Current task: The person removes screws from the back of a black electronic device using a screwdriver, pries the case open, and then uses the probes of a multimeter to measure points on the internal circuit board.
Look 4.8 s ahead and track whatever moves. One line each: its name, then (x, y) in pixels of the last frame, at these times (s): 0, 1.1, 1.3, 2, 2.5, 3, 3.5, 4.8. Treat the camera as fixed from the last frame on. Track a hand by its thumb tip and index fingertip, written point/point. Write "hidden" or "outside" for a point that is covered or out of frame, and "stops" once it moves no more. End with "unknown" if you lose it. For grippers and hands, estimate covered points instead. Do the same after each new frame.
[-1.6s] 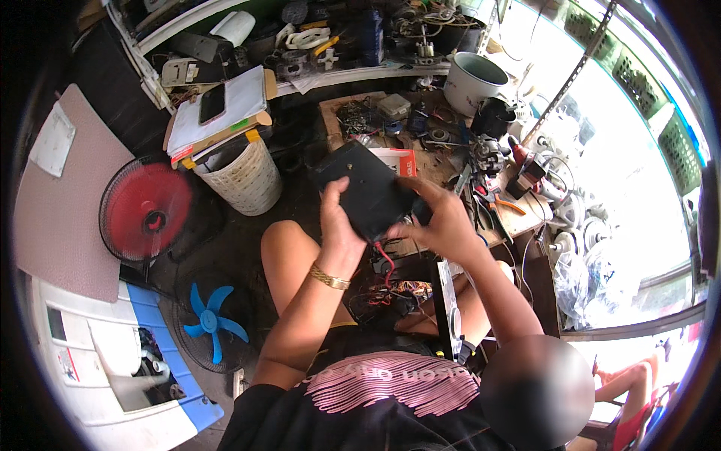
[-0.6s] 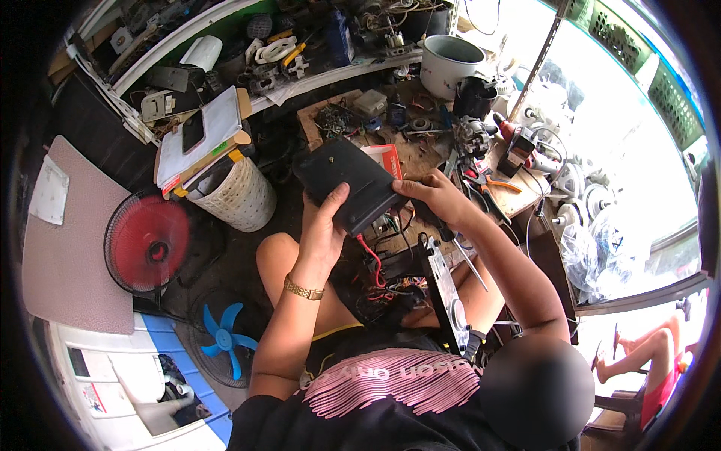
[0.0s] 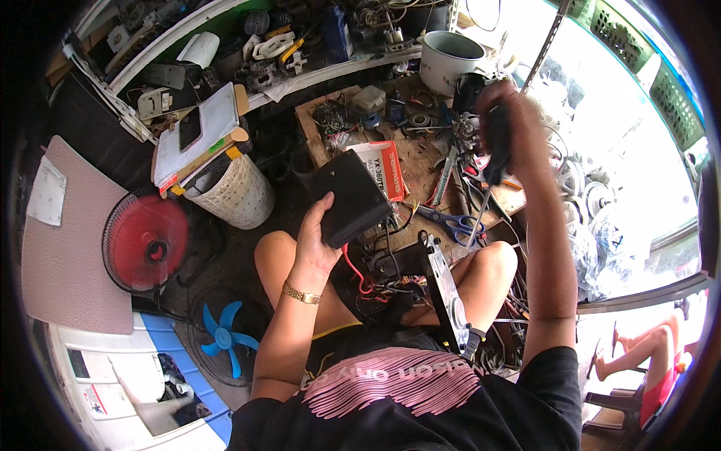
black multimeter body with leads: (351, 203) (353, 241) (370, 262) (358, 302) (359, 302) (363, 307) (376, 280) (381, 278)
black plastic back cover: (344, 196) (332, 243) (348, 263) (358, 306) (360, 314) (363, 312) (377, 281) (383, 280)
long screwdriver with black and blue handle: (492, 175) (399, 283) (410, 247) (416, 272) (421, 290) (425, 270) (512, 188) (379, 218)
small brass screw: (333, 171) (316, 226) (333, 248) (355, 299) (360, 315) (366, 306) (376, 260) (378, 259)
left hand: (326, 196)/(334, 192) (317, 257)/(328, 234) (335, 276)/(342, 246) (349, 308)/(347, 267) (352, 318)/(334, 274) (362, 308)/(342, 268) (372, 262)/(351, 239) (375, 260)/(355, 241)
right hand: (502, 83)/(479, 103) (372, 294)/(394, 290) (379, 253)/(393, 255) (384, 289)/(391, 293) (388, 299)/(397, 275) (410, 273)/(419, 259) (609, 77)/(592, 86) (457, 227)/(451, 81)

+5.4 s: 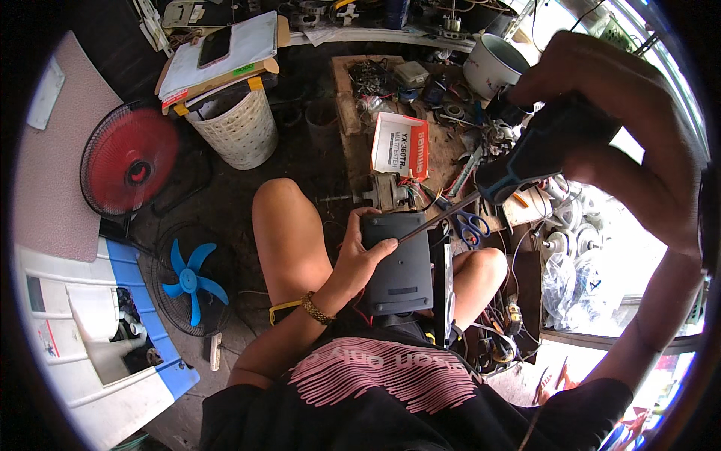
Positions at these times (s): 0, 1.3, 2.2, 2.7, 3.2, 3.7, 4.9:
black multimeter body with leads: (397, 260) (380, 230) (345, 201) (298, 200) (291, 201) (284, 209) (290, 218)
black plastic back cover: (398, 263) (383, 232) (351, 204) (302, 202) (299, 202) (291, 211) (293, 219)
long screwdriver with black and blue handle: (513, 173) (526, 207) (503, 253) (443, 232) (431, 242) (423, 251) (409, 279)
small brass screw: (399, 241) hidden (351, 196) (296, 197) (297, 203) (290, 214) (277, 220)
left hand: (399, 242)/(384, 215) (378, 213)/(354, 183) (346, 202)/(314, 172) (297, 205)/(259, 190) (295, 213)/(258, 201) (285, 223)/(250, 218) (270, 202)/(255, 183)
right hand: (565, 156)/(556, 90) (609, 227)/(602, 127) (571, 327)/(611, 256) (536, 283)/(556, 220) (514, 273)/(524, 229) (511, 272)/(521, 231) (471, 335)/(507, 311)

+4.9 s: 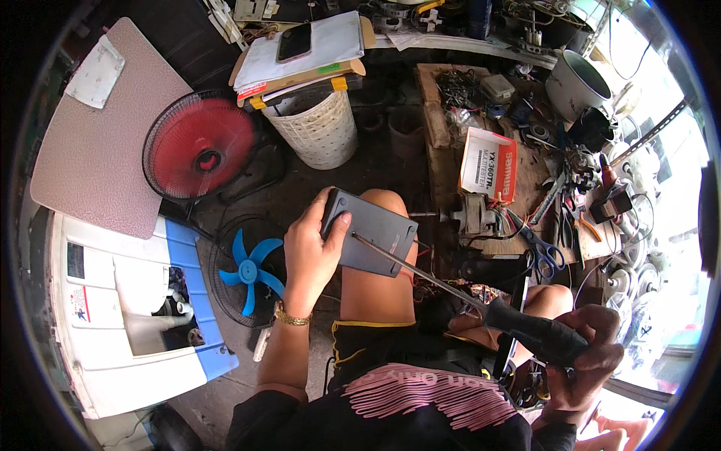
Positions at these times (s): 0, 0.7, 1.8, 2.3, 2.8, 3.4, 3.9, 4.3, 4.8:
black multimeter body with leads: (368, 233) (369, 233) (479, 200) (507, 202) (403, 196) (356, 223) (361, 232) (372, 234) (372, 234)
black plastic back cover: (371, 235) (369, 234) (501, 208) (526, 225) (502, 217) (531, 200) (520, 204) (523, 195) (511, 198)
long screwdriver with black and blue handle: (490, 311) (591, 187) (566, 209) stops
left hand: (348, 215)/(332, 192) (333, 204)/(333, 191) (521, 218)/(501, 127) (539, 206)/(525, 149) (380, 167)/(424, 162) (323, 207)/(334, 203) (345, 210)/(319, 185) (503, 209)/(496, 187) (491, 198)/(490, 183)
right hand: (543, 374)/(581, 352) (618, 238)/(620, 226) (536, 196)/(504, 156) (558, 199)/(521, 175) (535, 202)/(512, 195) (548, 198)/(535, 193) (541, 193)/(536, 188) (566, 181)/(537, 167) (556, 179)/(520, 173)

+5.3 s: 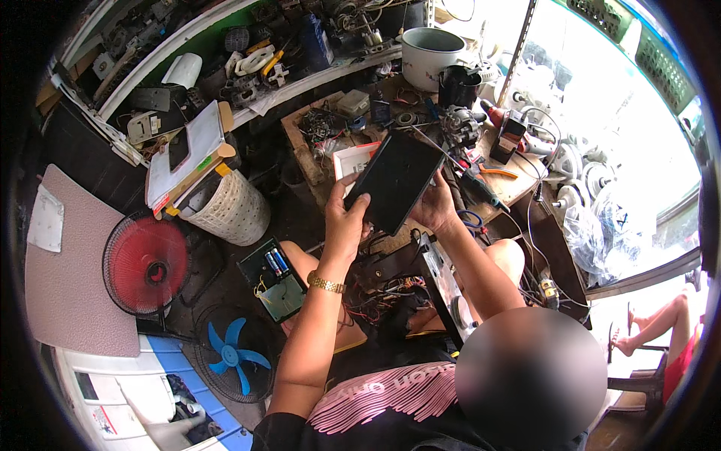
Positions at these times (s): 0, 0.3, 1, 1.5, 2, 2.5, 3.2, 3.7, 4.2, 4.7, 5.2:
black multimeter body with leads: (273, 282) (273, 282) (273, 282) (273, 282) (273, 282) (273, 284) (279, 283) (280, 284) (276, 289) (259, 301) (250, 311)
black plastic back cover: (394, 183) (412, 182) (414, 191) (376, 168) (328, 243) (275, 281) (278, 282) (281, 283) (279, 289) (263, 302) (253, 311)
left hand: (367, 199)/(363, 184) (383, 192)/(380, 175) (383, 192)/(384, 175) (351, 201)/(356, 193) (321, 299)/(357, 298) (288, 320)/(263, 299) (298, 322)/(258, 298) (289, 320)/(264, 298) (289, 327)/(256, 300) (259, 343)/(266, 297) (241, 356)/(261, 278)
right hand: (429, 163)/(398, 162) (430, 166)/(410, 160) (439, 168)/(420, 161) (415, 166)/(397, 163) (334, 205)/(328, 210) (273, 251)/(277, 236) (280, 259)/(280, 233) (311, 312)/(298, 250) (325, 319)/(310, 272) (317, 331)/(298, 281) (313, 348)/(309, 298)

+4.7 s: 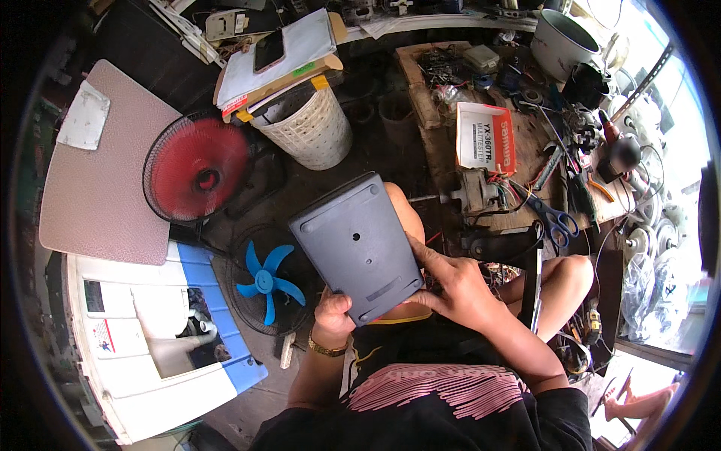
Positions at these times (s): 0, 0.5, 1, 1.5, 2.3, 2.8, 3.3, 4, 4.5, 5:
black multimeter body with leads: (355, 247) (350, 262) (353, 258) (355, 256) (354, 256) (357, 257) (358, 256) (377, 267) (392, 265) (405, 261)
black plastic back cover: (358, 249) (352, 262) (358, 261) (359, 259) (358, 259) (360, 260) (361, 257) (376, 267) (395, 267) (406, 262)
left hand: (342, 299)/(357, 242) (328, 321)/(371, 222) (337, 340)/(378, 218) (327, 349)/(382, 218) (333, 345)/(384, 220) (339, 343)/(387, 220) (329, 339)/(386, 221) (354, 317)/(391, 226) (403, 298)/(357, 243) (405, 282)/(371, 236)
right hand: (410, 299)/(412, 236) (404, 319)/(424, 262) (387, 345)/(435, 243) (386, 343)/(435, 241) (390, 337)/(432, 240) (394, 335)/(433, 240) (391, 339)/(434, 238) (425, 300)/(429, 249) (445, 284)/(443, 260) (459, 266)/(442, 251)

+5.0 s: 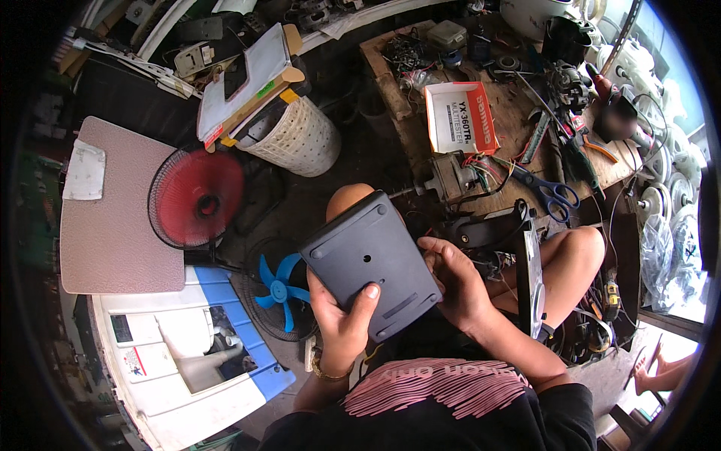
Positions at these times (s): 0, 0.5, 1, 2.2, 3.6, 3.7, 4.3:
black multimeter body with leads: (371, 265) (365, 256) (383, 279) (433, 280) (426, 278) (427, 278) (391, 220)
black plastic back cover: (372, 266) (365, 256) (378, 266) (433, 280) (428, 279) (429, 278) (392, 220)
small brass screw: hidden hidden hidden (433, 255) hidden hidden (391, 200)
left hand: (371, 286)/(335, 245) (364, 270)/(336, 235) (388, 304)/(349, 272) (429, 276)/(417, 250) (430, 277)/(412, 244) (430, 276)/(412, 244) (392, 221)/(364, 193)
right hand: (437, 261)/(421, 247) (451, 289)/(446, 280) (465, 287)/(457, 280) (440, 261)/(435, 249) (444, 258)/(445, 244) (444, 257)/(445, 242) (595, 166)/(603, 149)

